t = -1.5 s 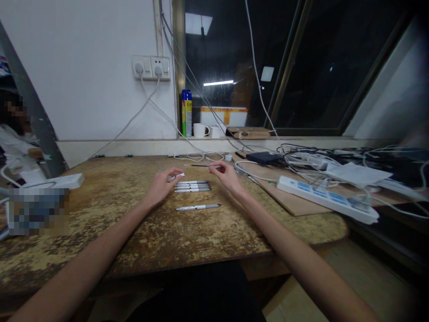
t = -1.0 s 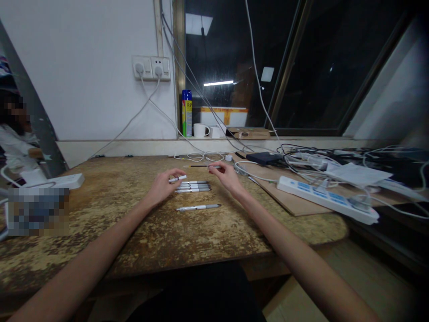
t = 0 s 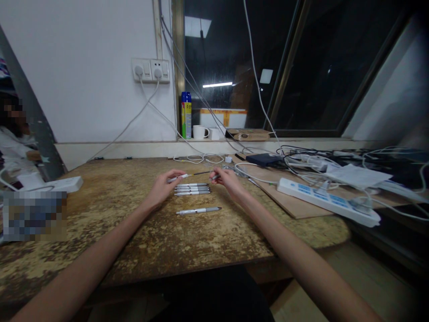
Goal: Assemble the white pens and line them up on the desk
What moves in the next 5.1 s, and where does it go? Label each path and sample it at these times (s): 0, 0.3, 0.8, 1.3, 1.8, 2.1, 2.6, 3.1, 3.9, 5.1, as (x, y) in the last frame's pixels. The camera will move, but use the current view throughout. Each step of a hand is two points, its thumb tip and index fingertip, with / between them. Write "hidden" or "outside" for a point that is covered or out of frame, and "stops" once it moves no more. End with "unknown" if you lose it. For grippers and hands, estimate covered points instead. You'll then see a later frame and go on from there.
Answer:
white pen: (179, 177) (178, 177) (178, 177) (181, 181) (183, 182) (180, 182) (181, 183) (190, 183) stops
thin black pen refill: (202, 173) (203, 172) (204, 172) (197, 177) (197, 180) (194, 178) (196, 180) hidden hidden hidden
grey pen grip tip: hidden hidden hidden hidden hidden (212, 174) (208, 176) (203, 181) hidden hidden
left hand: (185, 177)/(187, 176) (184, 176)/(186, 175) (184, 177)/(186, 175) (188, 180)/(191, 179) (189, 183)/(192, 182) (187, 180)/(190, 180) (189, 182)/(192, 181) (191, 184)/(194, 183) stops
right hand: (213, 168)/(211, 177) (214, 168)/(212, 177) (215, 168)/(212, 176) (206, 173)/(204, 182) (206, 173)/(203, 184) (210, 173)/(208, 172) (204, 178)/(204, 175) (199, 182)/(198, 180) stops

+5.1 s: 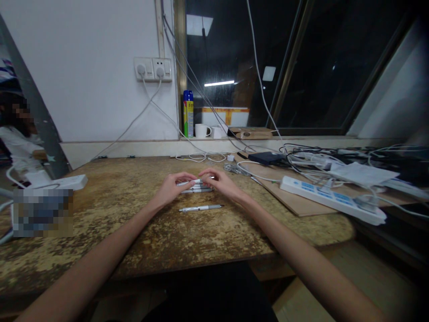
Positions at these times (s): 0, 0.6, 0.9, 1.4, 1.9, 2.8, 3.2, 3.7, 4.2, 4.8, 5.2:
white pen: (194, 182) (192, 177) (197, 164) (203, 168) (210, 168) (212, 167) (212, 167) (214, 165) (206, 167) (196, 174) (201, 185)
left hand: (196, 183)/(197, 181) (197, 178)/(193, 172) (195, 173)/(196, 170) (178, 168)/(183, 170) (180, 173)/(185, 175) (182, 174)/(187, 176) (183, 174)/(187, 177) (183, 175)/(188, 177) (186, 173)/(189, 172) (185, 171)/(183, 174) (192, 183)/(190, 185)
right hand: (202, 178)/(199, 178) (202, 176)/(198, 177) (199, 169)/(193, 168) (209, 146)/(208, 153) (222, 150)/(221, 155) (224, 148)/(222, 152) (224, 149)/(222, 152) (228, 147)/(224, 152) (204, 156)/(202, 153) (201, 169)/(202, 177) (211, 181)/(213, 188)

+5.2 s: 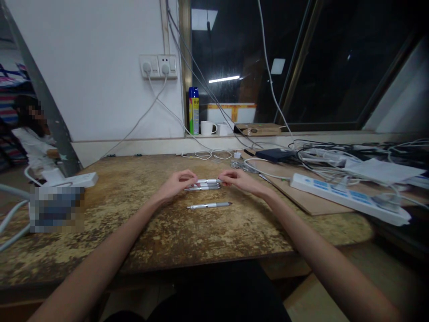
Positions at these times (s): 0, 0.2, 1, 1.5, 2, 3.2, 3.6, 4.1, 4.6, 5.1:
white pen: (208, 182) (207, 190) (209, 202) stops
white pen: (203, 189) (203, 189) (203, 189) (203, 189) (204, 187) (201, 177) stops
left hand: (199, 180)/(197, 182) (199, 195)/(201, 193) (199, 200)/(201, 201) (195, 187)/(197, 187) (196, 192)/(198, 188) (199, 179)/(202, 177) (195, 180)/(197, 181) stops
right hand: (219, 178)/(220, 185) (219, 189)/(220, 195) (218, 197)/(218, 201) (220, 184)/(222, 189) (219, 189)/(218, 189) (209, 180)/(205, 179) (213, 183)/(207, 182) (212, 181)/(206, 180) (204, 181)/(204, 180) (203, 180)/(204, 184)

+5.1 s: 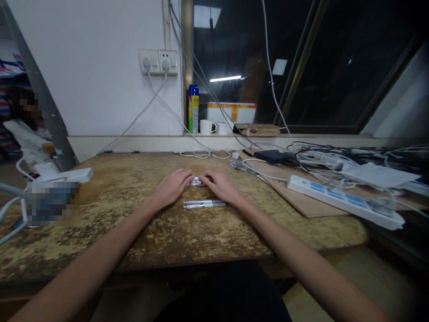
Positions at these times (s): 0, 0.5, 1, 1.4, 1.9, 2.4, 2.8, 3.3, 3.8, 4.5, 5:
white pen: (196, 178) (196, 178) (197, 178) (197, 178) (195, 178) (189, 174) (185, 173) (186, 175) (178, 171) (181, 174) (183, 175)
thin black pen refill: hidden hidden hidden hidden hidden (200, 172) (196, 172) (198, 174) (204, 166) stops
grey pen grip tip: hidden hidden (208, 176) (209, 175) (208, 175) (211, 170) (219, 168) hidden hidden hidden hidden
left hand: (193, 178)/(194, 183) (192, 177)/(192, 182) (192, 179)/(191, 184) (193, 177)/(190, 187) (192, 175)/(188, 187) (194, 177)/(201, 172) (188, 174)/(196, 172) (190, 176)/(198, 174) (182, 172)/(188, 168) (186, 175)/(190, 173) (187, 177)/(192, 174)
right hand: (199, 179)/(201, 183) (200, 178)/(199, 179) (203, 179)/(203, 178) (205, 178)/(204, 179) (202, 178)/(199, 176) (206, 172)/(202, 170) (214, 170)/(211, 168) (207, 172)/(207, 177) (215, 167)/(214, 171) (217, 163)/(216, 163) (218, 161)/(216, 162)

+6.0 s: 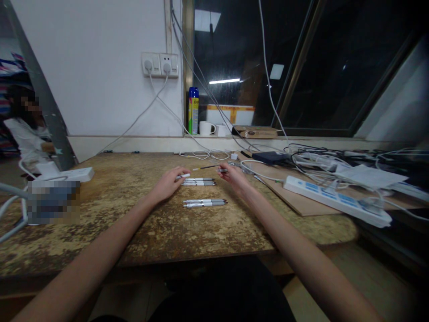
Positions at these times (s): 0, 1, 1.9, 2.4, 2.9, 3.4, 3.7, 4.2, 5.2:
white pen: (183, 176) (183, 174) (186, 175) (187, 176) (185, 174) (185, 176) (186, 175) (186, 175) (196, 178)
thin black pen refill: (208, 167) (208, 168) (203, 170) (201, 173) (197, 172) (199, 174) (199, 174) (199, 174) hidden
grey pen grip tip: hidden hidden hidden hidden (215, 169) (213, 170) (213, 171) (212, 172) (207, 175)
left hand: (187, 177)/(192, 176) (188, 175)/(192, 173) (193, 175)/(195, 175) (193, 177)/(195, 175) (192, 174)/(193, 173) (193, 176)/(195, 175) (193, 176)/(195, 175) (193, 176)/(196, 176) (196, 179)/(198, 178)
right hand: (219, 164)/(219, 169) (218, 166)/(217, 166) (213, 168)/(212, 167) (207, 172)/(206, 174) (215, 166)/(215, 165) (213, 168)/(213, 166) (213, 168)/(213, 166) (213, 169)/(211, 168) (202, 177)/(200, 173)

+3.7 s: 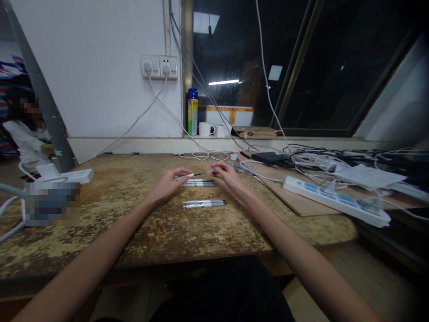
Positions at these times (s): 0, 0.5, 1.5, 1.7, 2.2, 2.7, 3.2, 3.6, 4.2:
white pen: (185, 176) (185, 176) (195, 179) (196, 180) (195, 180) (195, 180) (195, 180) (195, 181) (193, 176)
right hand: (212, 169)/(212, 167) (212, 170)/(211, 168) (201, 177)/(200, 174) (202, 174)/(200, 175) (204, 177)/(200, 173) (206, 177)/(202, 173) (206, 178)/(202, 173) (205, 179)/(201, 173) (204, 176)/(200, 175)

